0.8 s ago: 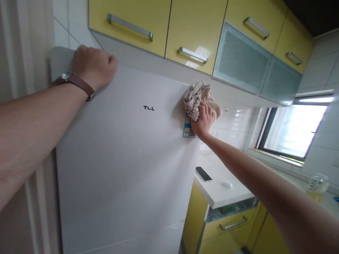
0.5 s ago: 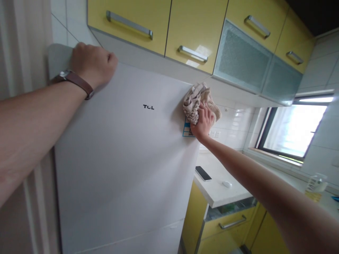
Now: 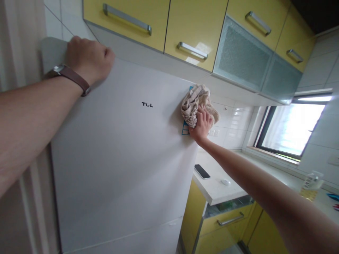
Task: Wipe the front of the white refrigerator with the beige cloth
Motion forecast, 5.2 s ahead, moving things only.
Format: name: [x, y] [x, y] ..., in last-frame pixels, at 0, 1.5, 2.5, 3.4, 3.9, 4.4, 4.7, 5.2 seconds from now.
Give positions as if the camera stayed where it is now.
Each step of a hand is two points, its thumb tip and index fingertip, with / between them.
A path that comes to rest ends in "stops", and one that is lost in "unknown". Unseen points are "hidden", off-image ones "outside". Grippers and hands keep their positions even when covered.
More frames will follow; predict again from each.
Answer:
beige patterned cloth: [198, 106] [193, 131] [189, 158] hidden hidden [187, 80] [186, 81] [186, 84]
left hand: [108, 50]/[101, 55] [109, 50]/[100, 55] [111, 50]/[100, 54] [106, 52]/[100, 54] [108, 51]/[106, 58] [112, 49]/[111, 58] [111, 49]/[109, 56] [108, 50]/[104, 56]
right hand: [191, 123]/[193, 112] [187, 144]/[188, 136] [183, 171]/[183, 165] unknown

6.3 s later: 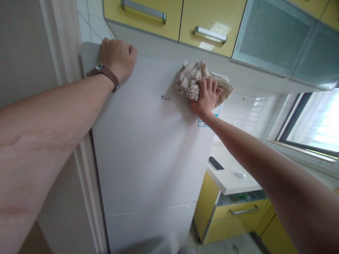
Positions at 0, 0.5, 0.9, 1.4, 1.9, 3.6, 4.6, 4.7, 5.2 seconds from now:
beige patterned cloth: [201, 83] [199, 88] [197, 97] [193, 114] [189, 132] hidden [194, 69] [194, 70] [194, 77]
left hand: [130, 47]/[127, 53] [131, 47]/[126, 53] [131, 46]/[125, 52] [131, 46]/[125, 52] [131, 47]/[123, 51] [129, 48]/[119, 49] [132, 47]/[132, 59] [132, 47]/[133, 58] [132, 46]/[129, 57]
right hand: [192, 94]/[194, 82] [192, 107]/[194, 92] [190, 116]/[191, 101] [185, 129]/[186, 116] [181, 145]/[182, 134] unknown

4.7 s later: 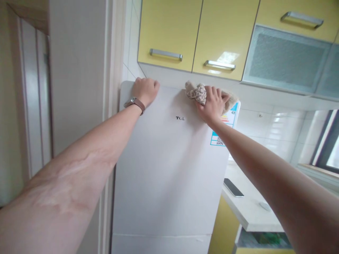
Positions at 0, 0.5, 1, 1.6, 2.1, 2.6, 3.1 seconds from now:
beige patterned cloth: [206, 95] [206, 100] [206, 101] [206, 101] [206, 102] stops
right hand: [198, 100]/[203, 91] [199, 107]/[202, 93] [198, 110]/[202, 94] [198, 111]/[201, 95] [198, 113]/[201, 96] [198, 114]/[201, 97] [198, 115]/[200, 98]

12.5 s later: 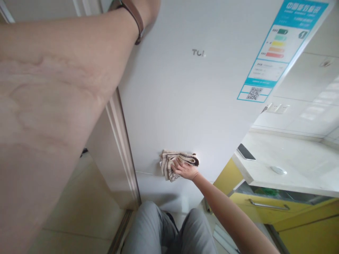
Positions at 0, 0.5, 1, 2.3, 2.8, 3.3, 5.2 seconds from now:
beige patterned cloth: [177, 164] [213, 168] outside [195, 52] [188, 70] [181, 87] [197, 169]
right hand: [178, 170]/[171, 169] [220, 167]/[207, 167] [203, 34]/outside [180, 77]/[184, 49] [176, 95]/[176, 71] [174, 108]/[170, 88] [203, 170]/[193, 173]

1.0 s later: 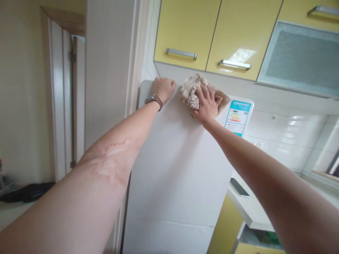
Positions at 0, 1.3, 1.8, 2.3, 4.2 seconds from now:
beige patterned cloth: [201, 95] [190, 115] [186, 122] [181, 132] [196, 207]
right hand: [195, 107]/[197, 90] [181, 127]/[183, 112] [178, 137]/[178, 122] [176, 146]/[173, 132] [202, 209]/[192, 213]

